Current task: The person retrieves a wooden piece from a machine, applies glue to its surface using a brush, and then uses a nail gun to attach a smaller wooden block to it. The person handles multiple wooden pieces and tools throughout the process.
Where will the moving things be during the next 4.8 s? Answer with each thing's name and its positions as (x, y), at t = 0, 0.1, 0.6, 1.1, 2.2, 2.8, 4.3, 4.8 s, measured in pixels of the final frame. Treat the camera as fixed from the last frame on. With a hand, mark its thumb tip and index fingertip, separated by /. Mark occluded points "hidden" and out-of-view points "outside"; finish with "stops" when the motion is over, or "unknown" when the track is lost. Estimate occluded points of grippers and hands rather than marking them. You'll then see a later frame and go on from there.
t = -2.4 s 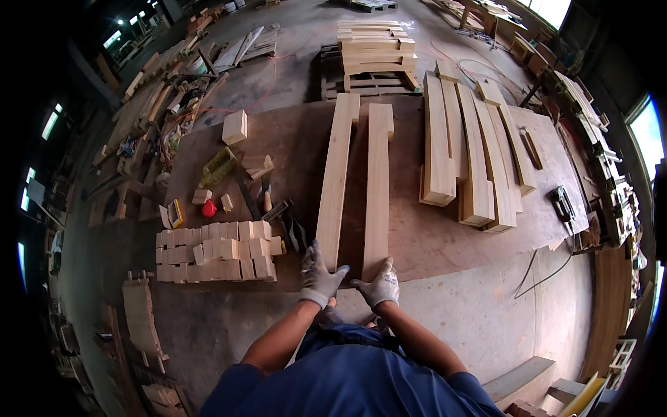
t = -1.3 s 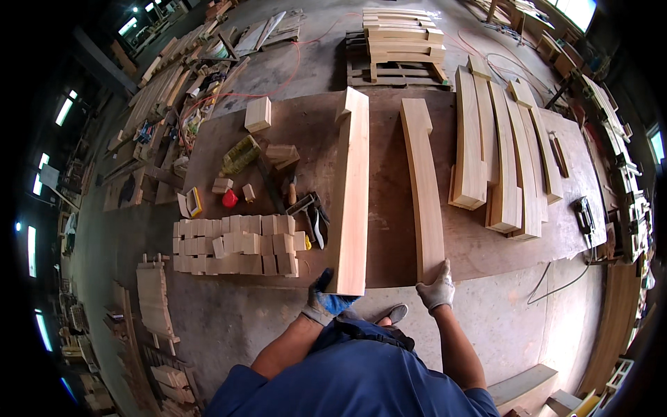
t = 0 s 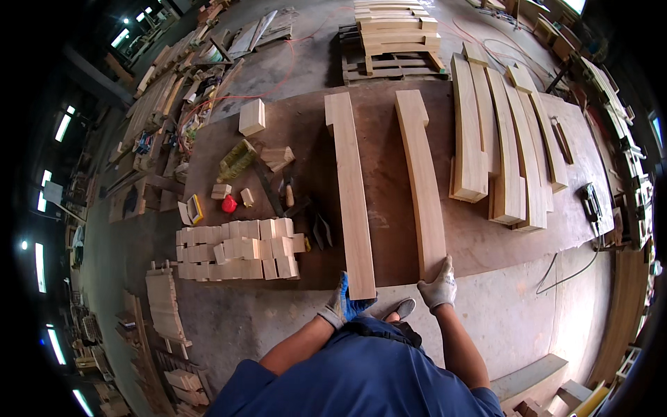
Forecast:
long curved wooden beam: (350, 193) (350, 193) (354, 192) (356, 191) (352, 188) (365, 189) (379, 181) (364, 161)
long curved wooden beam: (424, 182) (423, 183) (422, 188) (419, 215) (405, 186) (403, 187) (410, 177) (392, 157)
small rectangular wooden block: (256, 116) (256, 116) (256, 116) (256, 116) (256, 116) (256, 116) (252, 114) (242, 119)
small rectangular wooden block: (246, 118) (246, 118) (246, 118) (246, 118) (246, 118) (246, 118) (244, 119) (230, 124)
left hand: (344, 274)/(364, 276) (348, 276)/(365, 279) (367, 292)/(355, 293) (420, 284)/(424, 274) (380, 269)/(344, 245) (390, 283)/(354, 257) (254, 133)/(235, 128) (263, 130)/(249, 129)
right hand: (423, 282)/(452, 255) (421, 282)/(451, 255) (419, 288)/(443, 263) (415, 315)/(408, 305) (407, 292)/(437, 267) (399, 296)/(427, 275) (390, 273)/(428, 230) (378, 271)/(418, 231)

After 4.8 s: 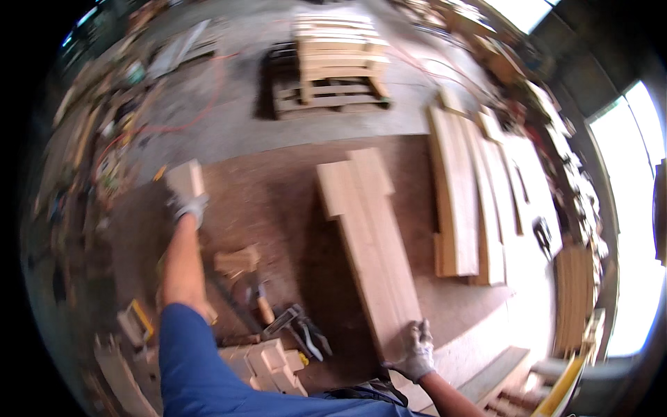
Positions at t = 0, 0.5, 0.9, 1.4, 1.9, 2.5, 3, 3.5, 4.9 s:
long curved wooden beam: (363, 261) (375, 273) (372, 287) stops
long curved wooden beam: (390, 250) (398, 266) (397, 277) stops
small rectangular wooden block: (192, 179) (262, 186) (443, 341) (528, 353) (550, 303) (547, 267) (546, 243) (536, 229) (542, 233)
small rectangular wooden block: (177, 183) (246, 182) (426, 338) (524, 349) (547, 299) (543, 266) (542, 241) (532, 224) (531, 213)
pneumatic nail gun: (543, 236) (543, 236) (543, 236) (543, 236) (543, 236) (544, 243) (538, 253) (542, 258) (543, 259)
left hand: (219, 196)/(201, 191) (254, 195)/(257, 189) (420, 368)/(426, 350) (518, 369)/(519, 363) (547, 314)/(544, 315) (553, 280)/(543, 271) (547, 259)/(542, 235) (536, 243)/(536, 217) (541, 213)/(528, 215)
right hand: (386, 368)/(421, 326) (385, 367)/(416, 327) (439, 384)/(450, 352) (513, 373)/(506, 367) (547, 322)/(542, 320) (553, 267)/(558, 255) (550, 266)/(550, 261) stops

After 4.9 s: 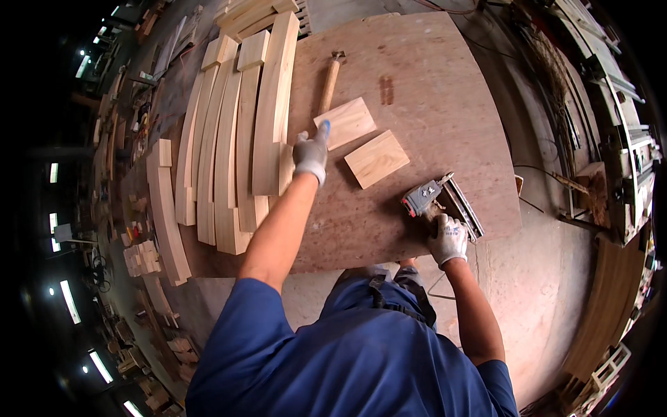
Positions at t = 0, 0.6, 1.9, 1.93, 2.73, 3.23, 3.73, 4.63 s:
small rectangular wooden block: (376, 158) (383, 147) (415, 124) (415, 124) (400, 118) stops
small rectangular wooden block: (345, 123) (339, 126) (339, 126) (339, 126) (339, 127) (348, 133) (378, 158) (403, 153)
pneumatic nail gun: (440, 205) (440, 204) (452, 217) stops
left hand: (330, 125)/(315, 131) (354, 146)/(385, 144) (414, 146)/(405, 109) (415, 144)/(408, 106) (380, 152)/(358, 106) (348, 144)/(334, 123) (376, 170)/(373, 150) (402, 176)/(400, 143)
right hand: (433, 236)/(438, 223) (432, 237)/(437, 221) (444, 247)/(449, 237) (443, 247)/(449, 238) (443, 247)/(450, 236) (444, 246)/(451, 233) (442, 245)/(449, 235) (440, 245)/(446, 235)

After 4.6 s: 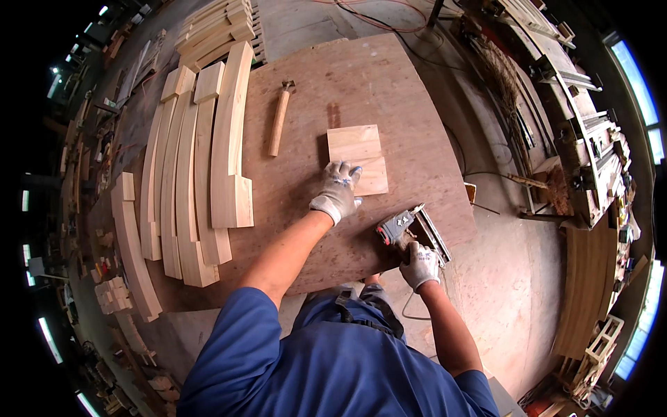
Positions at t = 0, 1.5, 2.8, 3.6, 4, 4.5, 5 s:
pneumatic nail gun: (413, 232) (460, 83) (393, 98) stops
left hand: (361, 200)/(357, 167) (362, 202)/(331, 171) (349, 205)/(333, 175) stops
right hand: (405, 261)/(409, 251) (472, 101)/(468, 96) (455, 234)/(458, 235) (451, 220)/(453, 224) (450, 221)/(452, 224) (445, 222)/(449, 227) (453, 224)/(455, 226)

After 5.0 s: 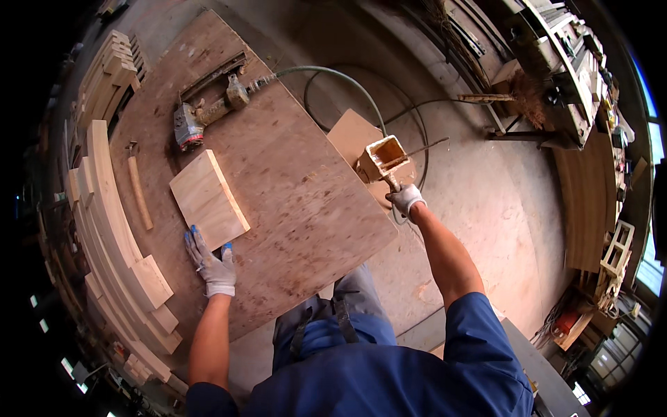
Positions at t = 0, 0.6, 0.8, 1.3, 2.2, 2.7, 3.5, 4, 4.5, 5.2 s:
pneumatic nail gun: (211, 106) (211, 106) (211, 106) (211, 106) (211, 106) (211, 106) (202, 108) (214, 83) (193, 88) (193, 88)
glue roller with square hopper: (384, 158) (386, 153) (393, 157) (363, 225) (137, 320) (134, 351) (187, 321) (205, 312) (178, 300) (160, 242)
left hand: (228, 243)/(194, 227) (231, 247)/(196, 230) (236, 244)/(199, 226) (238, 240)/(198, 225) (186, 314)/(185, 310) (234, 300)/(230, 283) (205, 161)/(190, 138) (202, 114)/(198, 97) (223, 244)/(191, 220) (230, 247)/(210, 227)
right hand: (387, 196)/(393, 197) (385, 191)/(391, 195) (401, 195)/(400, 185) (390, 236)/(390, 232) (185, 346)/(169, 320) (206, 342)/(213, 338) (288, 295)/(293, 302) (308, 299)/(319, 310) (274, 281)/(282, 288) (237, 240)/(249, 254)

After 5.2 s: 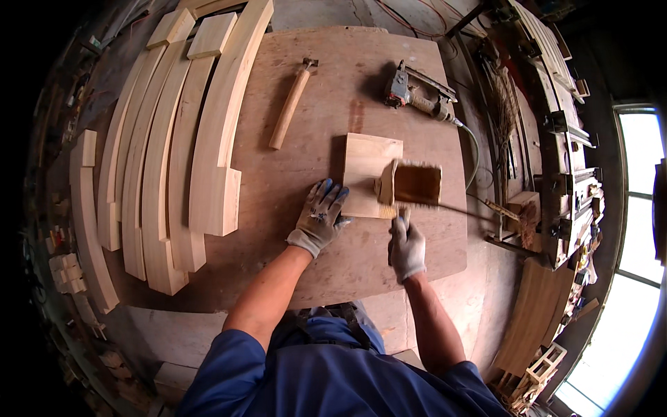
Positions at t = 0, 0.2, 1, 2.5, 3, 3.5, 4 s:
glue roller with square hopper: (411, 185) (419, 132) (416, 112) (383, 107) (382, 204) (407, 169) (390, 111)
left hand: (348, 217)/(345, 190) (349, 216)/(347, 188) (351, 215)/(348, 186) (346, 215)/(322, 179) stops
right hand: (397, 218)/(393, 233) (406, 165)/(399, 183) (404, 141)/(396, 158) (371, 139)/(365, 158) (365, 235)/(367, 248) (390, 207)/(386, 225) (376, 145)/(369, 165)

